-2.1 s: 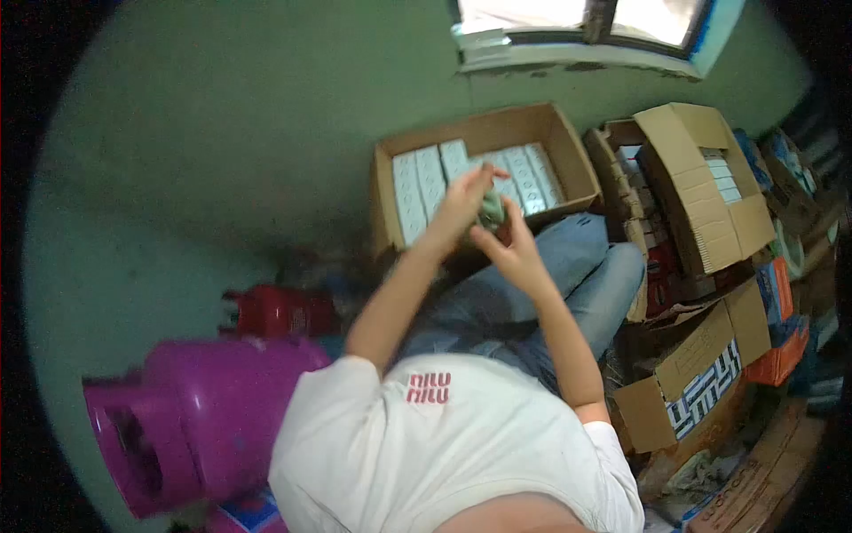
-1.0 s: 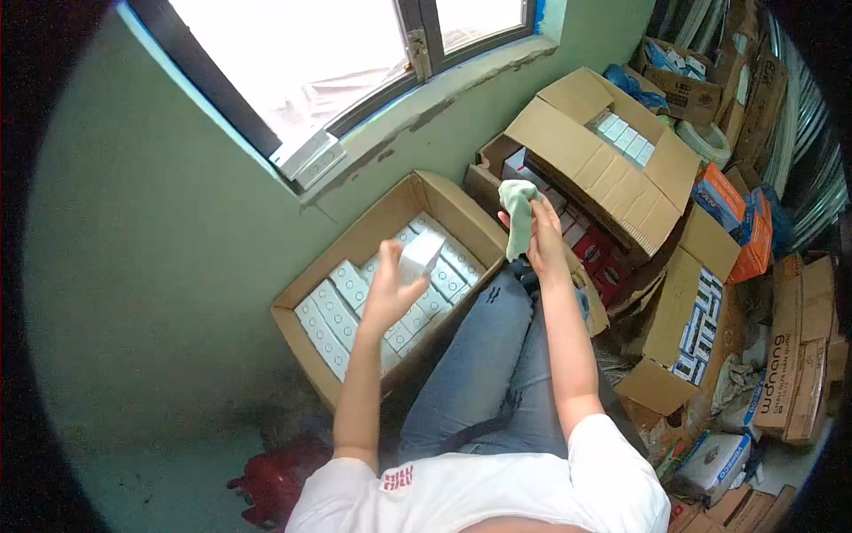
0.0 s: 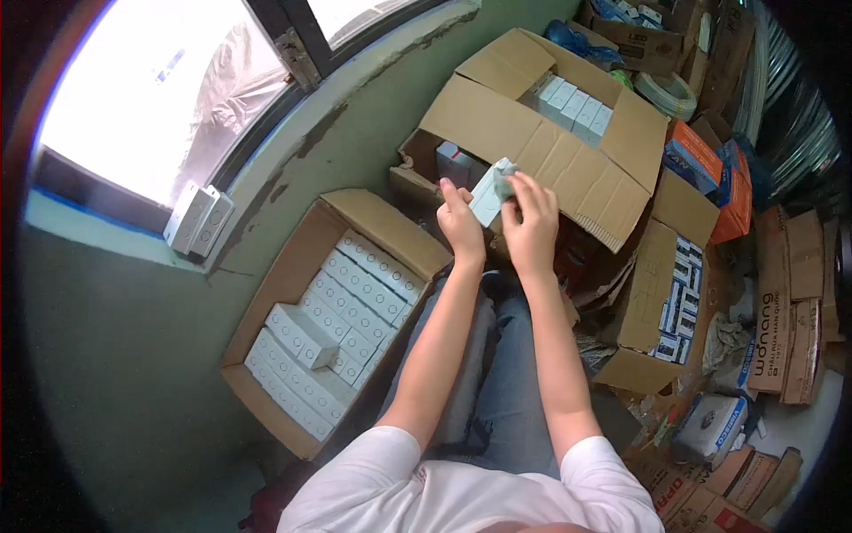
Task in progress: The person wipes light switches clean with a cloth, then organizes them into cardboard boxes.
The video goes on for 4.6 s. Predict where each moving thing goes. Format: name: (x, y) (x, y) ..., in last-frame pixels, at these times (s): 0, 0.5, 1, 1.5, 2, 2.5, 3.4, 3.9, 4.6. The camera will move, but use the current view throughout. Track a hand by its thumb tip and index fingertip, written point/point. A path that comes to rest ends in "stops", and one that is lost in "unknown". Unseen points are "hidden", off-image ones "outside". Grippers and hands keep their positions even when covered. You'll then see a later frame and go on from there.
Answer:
white plastic switch box: (490, 193) (418, 210) (436, 221) (483, 219) (478, 227) (472, 229) (477, 228) (470, 229) (460, 229)
light green cloth: (506, 185) (433, 251) (472, 200) (517, 215) (515, 221) (507, 220) (513, 222) (508, 222) (496, 217)
left hand: (439, 183)/(468, 213) (373, 221)/(412, 244) (329, 412)/(343, 410) (386, 487)/(393, 493) (385, 505)/(391, 507) outside (339, 501)/(340, 497) (361, 512)/(363, 508) (442, 305)/(422, 264)
right hand: (511, 202)/(512, 180) (442, 268)/(440, 240) (449, 201)/(434, 197) (493, 200)/(483, 194) (491, 208)/(482, 204) (486, 208)/(474, 206) (490, 209)/(479, 206) (489, 209)/(476, 205) (475, 215)/(454, 208)

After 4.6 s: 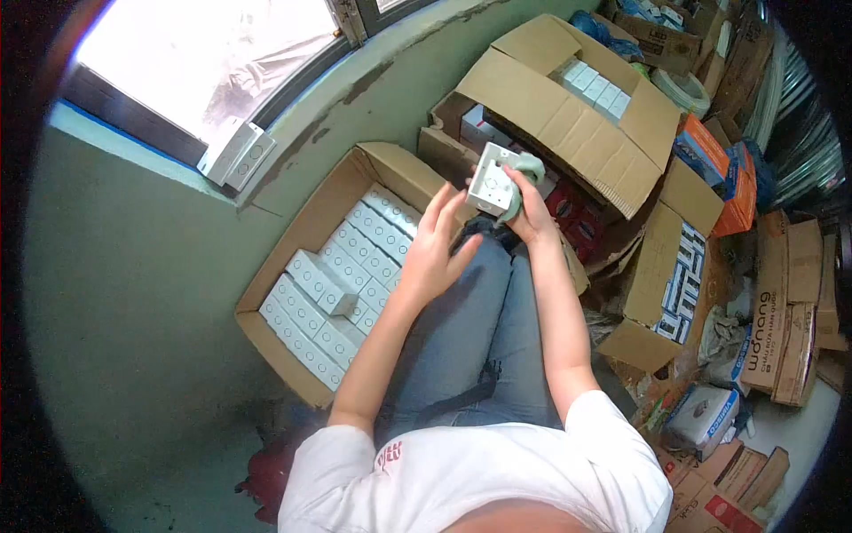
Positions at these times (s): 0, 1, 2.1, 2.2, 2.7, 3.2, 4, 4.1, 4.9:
white plastic switch box: (493, 181) (478, 158) (476, 169) (480, 162) (479, 162) (482, 164) (497, 159) (499, 170) (487, 172)
light green cloth: (526, 173) (459, 176) (490, 161) (470, 178) (485, 170) (478, 169) (513, 148) (530, 152) (457, 193)
left hand: (481, 240)/(466, 200) (440, 171)/(459, 181) (453, 170)/(464, 188) (450, 170)/(461, 184) (454, 169)/(464, 178) (450, 169)/(463, 173) (475, 159)/(489, 147) (475, 161)/(494, 152) (447, 159)/(463, 154)
right hand: (508, 169)/(487, 162) (454, 192)/(465, 181) (489, 171)/(492, 164) (475, 188)/(476, 179) (478, 177)/(487, 175) (474, 177)/(482, 174) (516, 156)/(520, 153) (528, 158)/(524, 159) (468, 200)/(459, 182)

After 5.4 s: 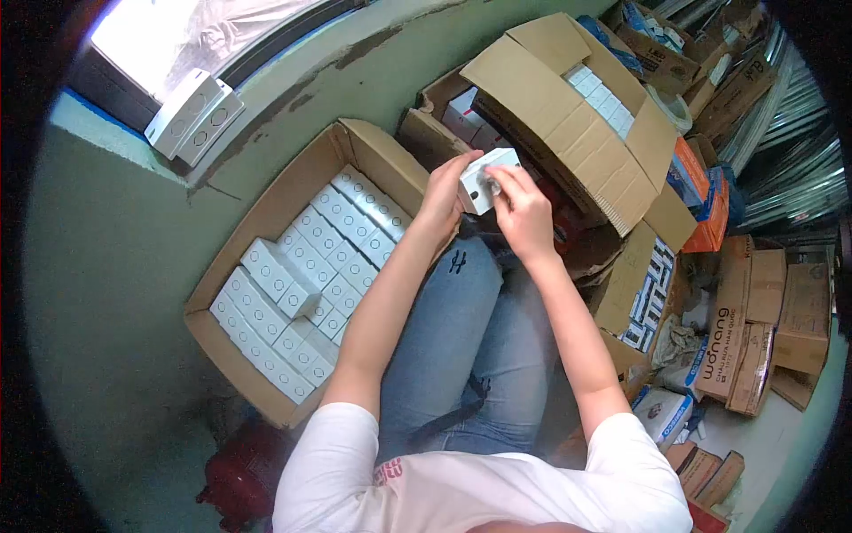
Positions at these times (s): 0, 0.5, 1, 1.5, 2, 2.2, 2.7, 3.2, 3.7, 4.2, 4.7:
white plastic switch box: (487, 180) (492, 166) (485, 177) (490, 190) (493, 191) (490, 189) (487, 188) (484, 189) (487, 188) (490, 188) (515, 131)
light green cloth: (491, 179) (467, 191) (494, 178) (519, 183) (521, 190) (520, 187) (517, 183) (516, 182) (513, 182) (523, 184) (505, 141)
left hand: (466, 155)/(482, 154) (459, 155)/(474, 150) (504, 182)/(495, 159) (487, 164)/(493, 163) (487, 169)/(492, 164) (487, 168)/(491, 164) (485, 166)/(490, 162) (480, 163)/(487, 159) (474, 160)/(482, 158) (487, 161)/(494, 162) (467, 114)/(486, 114)
right hand: (498, 194)/(490, 171) (481, 201)/(469, 179) (497, 191)/(518, 140) (570, 423)/(577, 423) (576, 394)/(576, 393) (578, 405)/(577, 404) (561, 420)/(558, 419) (538, 443)/(535, 444) (526, 450)/(523, 452) (612, 363)/(613, 357) (517, 154)/(522, 141)

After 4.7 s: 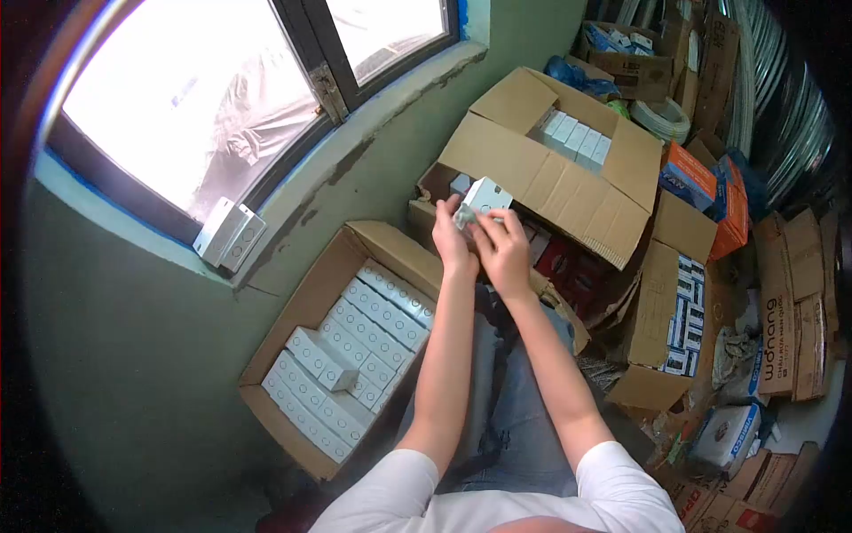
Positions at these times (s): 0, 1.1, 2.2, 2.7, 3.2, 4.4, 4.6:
white plastic switch box: (485, 203) (476, 210) (466, 195) (482, 199) (487, 204) (476, 198) (459, 191)
light green cloth: (465, 217) (489, 180) (475, 191) (499, 187) (504, 190) (489, 193) (469, 213)
left hand: (438, 201)/(457, 195) (446, 195)/(463, 189) (447, 193)/(459, 191) (457, 191)/(472, 194) (463, 197)/(477, 203) (439, 193)/(473, 209) (432, 191)/(463, 204)
right hand: (478, 225)/(480, 213) (494, 187)/(496, 174) (480, 200)/(481, 192) (501, 195)/(504, 186) (504, 199)/(508, 188) (495, 201)/(489, 188) (480, 218)/(474, 205)

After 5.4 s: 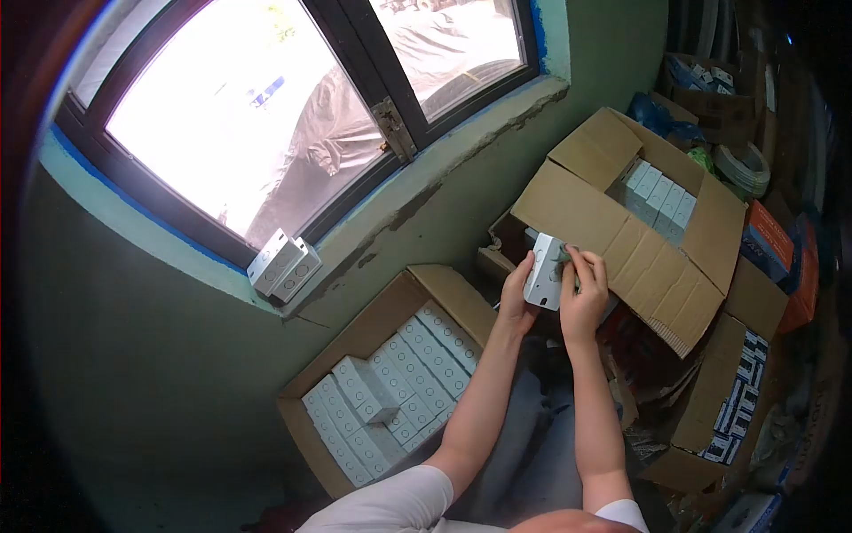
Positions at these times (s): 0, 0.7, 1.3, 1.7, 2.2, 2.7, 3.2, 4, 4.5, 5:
white plastic switch box: (547, 272) (555, 259) (536, 259) (545, 263) (543, 260) (555, 272) (544, 365) (543, 374) (541, 366) (552, 365)
light green cloth: (563, 259) (551, 271) (531, 286) (551, 286) (554, 274) (585, 274) (523, 385) (525, 388) (516, 396) (547, 364)
left hand: (529, 254)/(548, 253) (536, 254)/(554, 253) (513, 251)/(538, 247) (523, 249)/(546, 244) (510, 249)/(544, 245) (537, 264)/(558, 251) (520, 360)/(547, 361) (529, 353)/(552, 353) (521, 349)/(547, 353) (533, 343)/(556, 344)
right hand: (568, 263)/(570, 249) (559, 281)/(557, 265) (541, 293)/(538, 277) (562, 293)/(558, 281) (563, 286)/(564, 270) (581, 283)/(585, 273) (534, 395)/(533, 375) (544, 400)/(537, 388) (534, 403)/(525, 392) (560, 371)/(552, 359)

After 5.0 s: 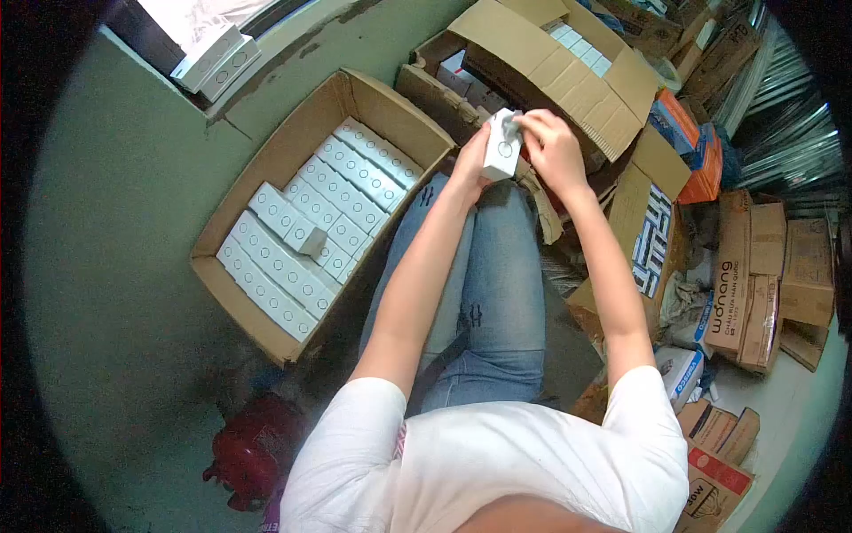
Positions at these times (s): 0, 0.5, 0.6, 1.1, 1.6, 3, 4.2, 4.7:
white plastic switch box: (502, 147) (502, 154) (496, 144) (509, 157) (509, 163) (491, 141) (494, 145) (490, 150)
light green cloth: (513, 127) (506, 136) (486, 157) (516, 155) (519, 140) (474, 170) (484, 147) (506, 143)
left hand: (483, 124)/(504, 127) (485, 129)/(504, 134) (476, 126)/(497, 130) (489, 132)/(508, 137) (494, 138)/(512, 145) (465, 125)/(490, 126) (475, 137)/(487, 135) (476, 137)/(482, 140)
right hand: (525, 134)/(518, 122) (522, 149)/(509, 127) (510, 171)/(492, 152) (534, 168)/(515, 143) (538, 153)/(521, 129) (505, 186)/(482, 165) (502, 164)/(497, 146) (521, 141)/(520, 125)

